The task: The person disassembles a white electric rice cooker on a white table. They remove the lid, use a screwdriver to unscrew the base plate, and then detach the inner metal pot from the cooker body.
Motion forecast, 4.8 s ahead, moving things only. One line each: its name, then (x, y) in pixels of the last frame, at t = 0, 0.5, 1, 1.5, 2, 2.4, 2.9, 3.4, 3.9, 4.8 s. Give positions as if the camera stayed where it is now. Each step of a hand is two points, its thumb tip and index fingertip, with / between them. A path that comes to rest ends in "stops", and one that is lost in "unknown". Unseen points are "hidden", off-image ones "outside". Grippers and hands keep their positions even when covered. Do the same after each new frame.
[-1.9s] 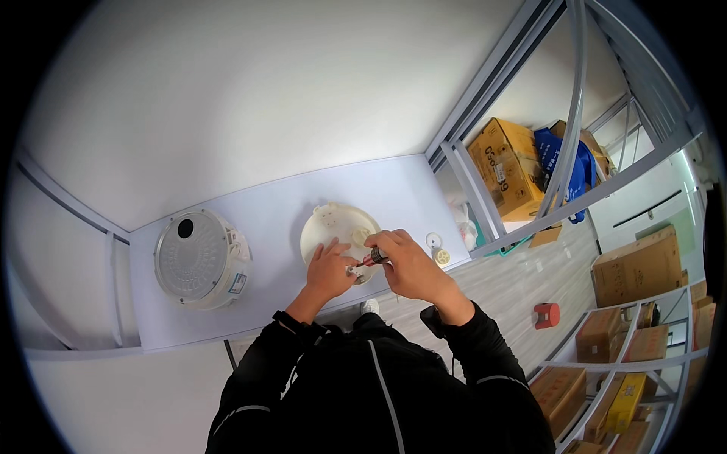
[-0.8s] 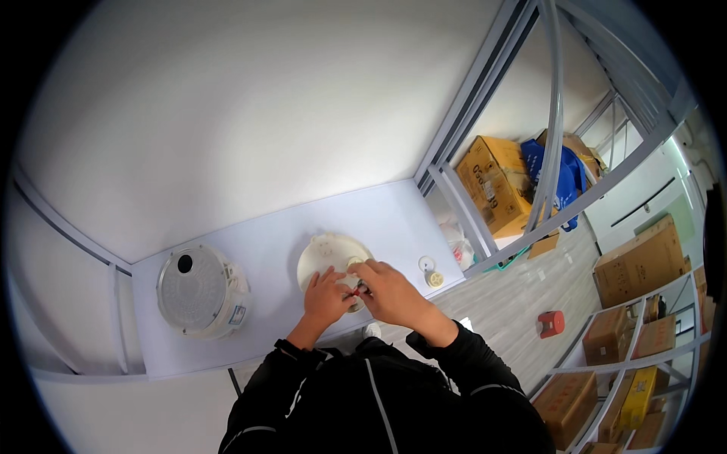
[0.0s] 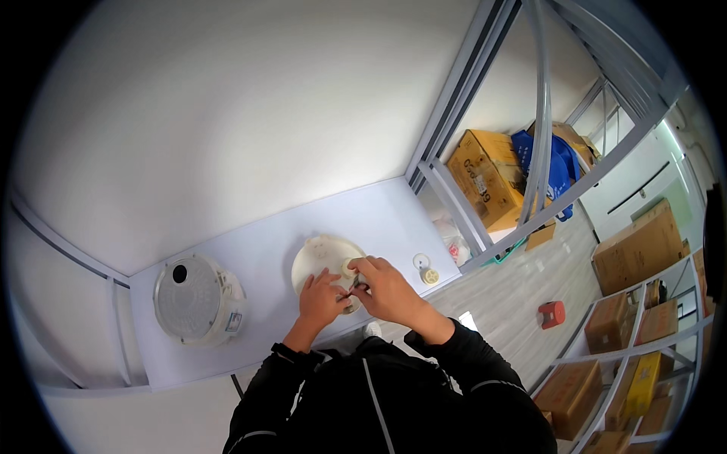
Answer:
red and black screwdriver: (356, 287) (355, 286) (353, 282) (360, 280) (352, 288) (359, 286) (360, 281) (372, 270) (373, 270) (405, 258)
left hand: (348, 302)/(344, 297) (344, 302)/(341, 294) (345, 302)/(340, 298) (345, 303)/(340, 296) (349, 304)/(344, 291) (348, 303)/(345, 293) (345, 298)/(341, 293) (342, 300)/(344, 295) (347, 306)/(346, 303) (358, 290)/(355, 286)
right hand: (355, 290)/(352, 269) (344, 293)/(350, 269) (349, 291)/(345, 262) (357, 286)/(356, 257) (350, 293)/(349, 270) (355, 292)/(353, 266) (360, 288)/(352, 262) (371, 272)/(374, 248) (372, 273)/(375, 250) (406, 259)/(416, 236)

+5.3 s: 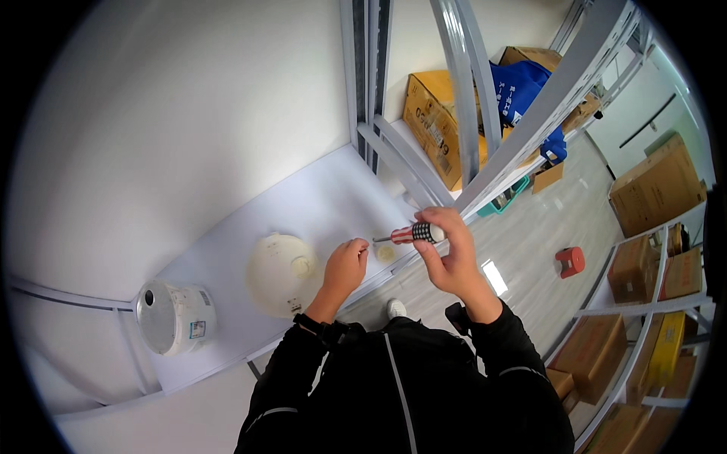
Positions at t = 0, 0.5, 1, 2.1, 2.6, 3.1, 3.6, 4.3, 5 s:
red and black screwdriver: (410, 235) (432, 229) (388, 236) (285, 290) (287, 292) (281, 294) (279, 297) (292, 287) (286, 292)
left hand: (366, 251)/(365, 246) (372, 238)/(372, 233) (326, 260)/(322, 251) (302, 298)/(297, 293) (303, 298)/(300, 291) (303, 299)/(301, 292) (302, 297)/(301, 291) (306, 297)/(305, 289) (305, 295)/(306, 288)
right hand: (413, 244)/(421, 215) (437, 246)/(438, 218) (394, 248)/(389, 220) (289, 299)/(285, 276) (291, 299)/(286, 277) (286, 300)/(281, 279) (285, 302)/(274, 284) (300, 287)/(294, 269) (288, 292)/(280, 272)

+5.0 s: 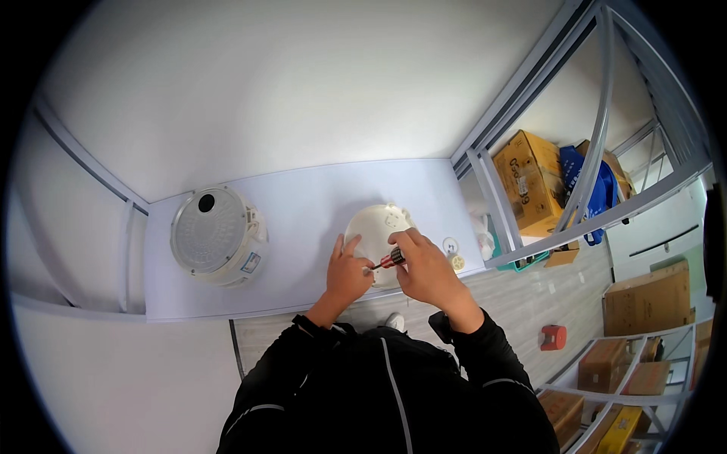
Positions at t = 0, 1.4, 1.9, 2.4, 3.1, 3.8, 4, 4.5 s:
red and black screwdriver: (390, 260) (392, 260) (392, 260) (393, 257) (412, 235) (511, 249) (519, 255) (520, 262)
left hand: (367, 273)/(371, 267) (368, 273)/(370, 267) (368, 272)/(371, 266) (369, 272)/(371, 266) (370, 261)/(368, 258) (441, 250)/(441, 248) (442, 250)/(443, 247) (433, 247)/(435, 238)
right hand: (391, 261)/(395, 239) (404, 261)/(402, 242) (395, 264)/(392, 242) (392, 261)/(395, 232) (418, 238)/(432, 209) (513, 255)/(529, 234) (518, 263)/(534, 241) (517, 274)/(525, 248)

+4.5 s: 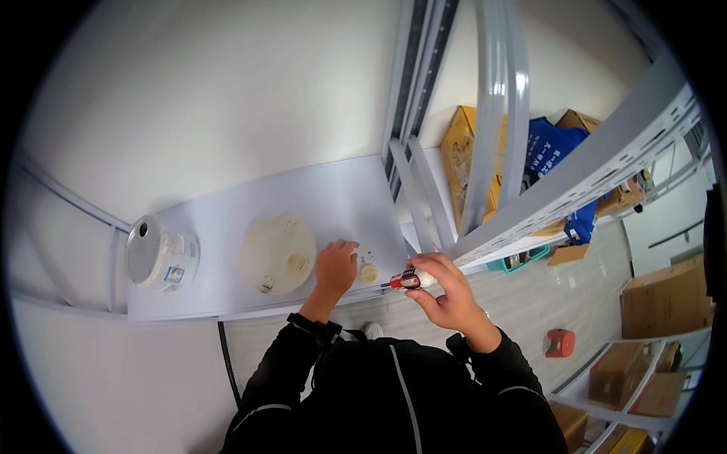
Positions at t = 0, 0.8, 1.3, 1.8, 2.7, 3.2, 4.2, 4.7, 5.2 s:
red and black screwdriver: (406, 280) (334, 284) (315, 290) (285, 274) (241, 286) (231, 288) (308, 279) (318, 294) (336, 285)
round white cooker lid: (278, 254) (282, 250) (268, 251) (225, 238) (212, 269) (208, 258) (242, 277) (267, 279) (284, 265)
curved white lid handle: hidden hidden hidden (244, 232) (226, 262) (211, 275) (296, 250) (327, 270) (342, 258)
left hand: (353, 256)/(355, 246) (287, 291)/(281, 266) (264, 283)/(266, 270) (223, 283)/(222, 260) (213, 308)/(205, 279) (202, 286)/(181, 255) (238, 301)/(245, 297) (265, 309)/(262, 314) (282, 302)/(283, 306)
right hand: (406, 294)/(411, 261) (340, 285)/(332, 253) (322, 286)/(316, 257) (264, 275)/(271, 264) (222, 293)/(220, 265) (221, 290)/(212, 267) (291, 274)/(296, 261) (323, 296)/(318, 290) (338, 288)/(336, 281)

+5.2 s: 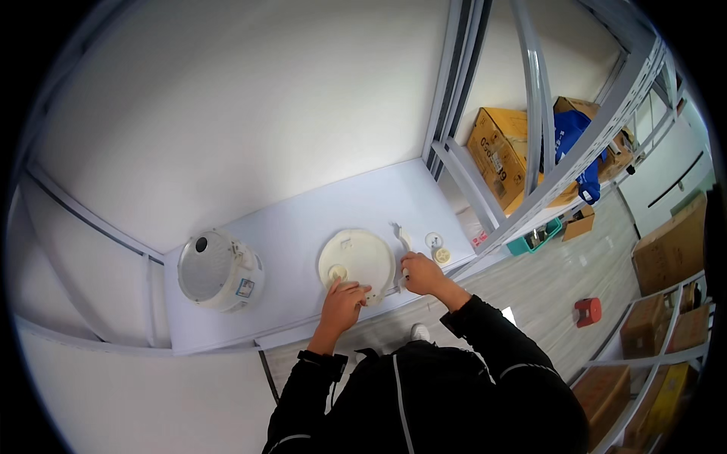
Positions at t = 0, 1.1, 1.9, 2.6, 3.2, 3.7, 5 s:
red and black screwdriver: (406, 276) (444, 244) (416, 236) (302, 282) (293, 282) (256, 280) (223, 280)
round white cooker lid: (357, 264) (376, 246) stops
left hand: (358, 301)/(360, 305) (394, 285)/(393, 273) (332, 283)/(331, 277) (241, 290)/(235, 283) (261, 292)/(258, 291) (267, 293)/(261, 288) (267, 292)/(262, 287)
right hand: (408, 278)/(404, 273) (433, 234)/(427, 217) (419, 213)/(422, 201) (308, 250)/(317, 243) (299, 259)/(311, 253) (248, 278)/(266, 258) (230, 273)/(218, 248)

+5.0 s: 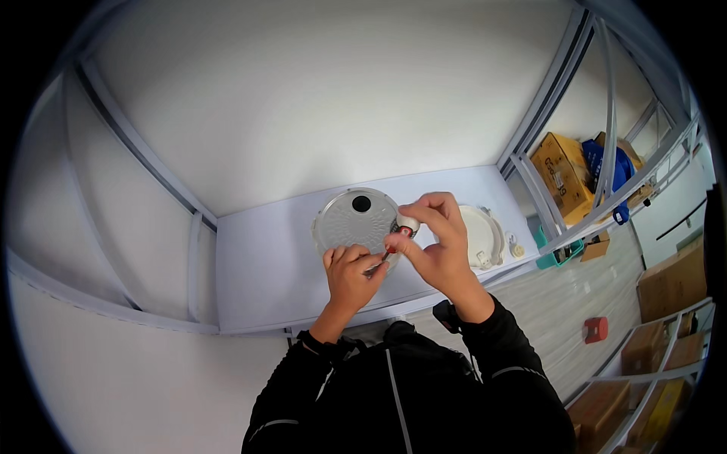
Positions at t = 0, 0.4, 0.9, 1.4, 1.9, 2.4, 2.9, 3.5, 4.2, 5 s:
red and black screwdriver: (398, 238) (399, 236) (398, 237) (394, 229) (402, 233) (401, 239) (401, 240) (404, 242) (400, 227) (414, 226)
right hand: (403, 232)/(405, 202) (399, 233)/(399, 202) (394, 239)/(396, 199) (391, 230)/(392, 188) (401, 228)/(398, 194) (407, 242)/(398, 215) (408, 245)/(406, 204) (405, 255)/(408, 203) (394, 233)/(402, 186) (412, 233)/(424, 187)

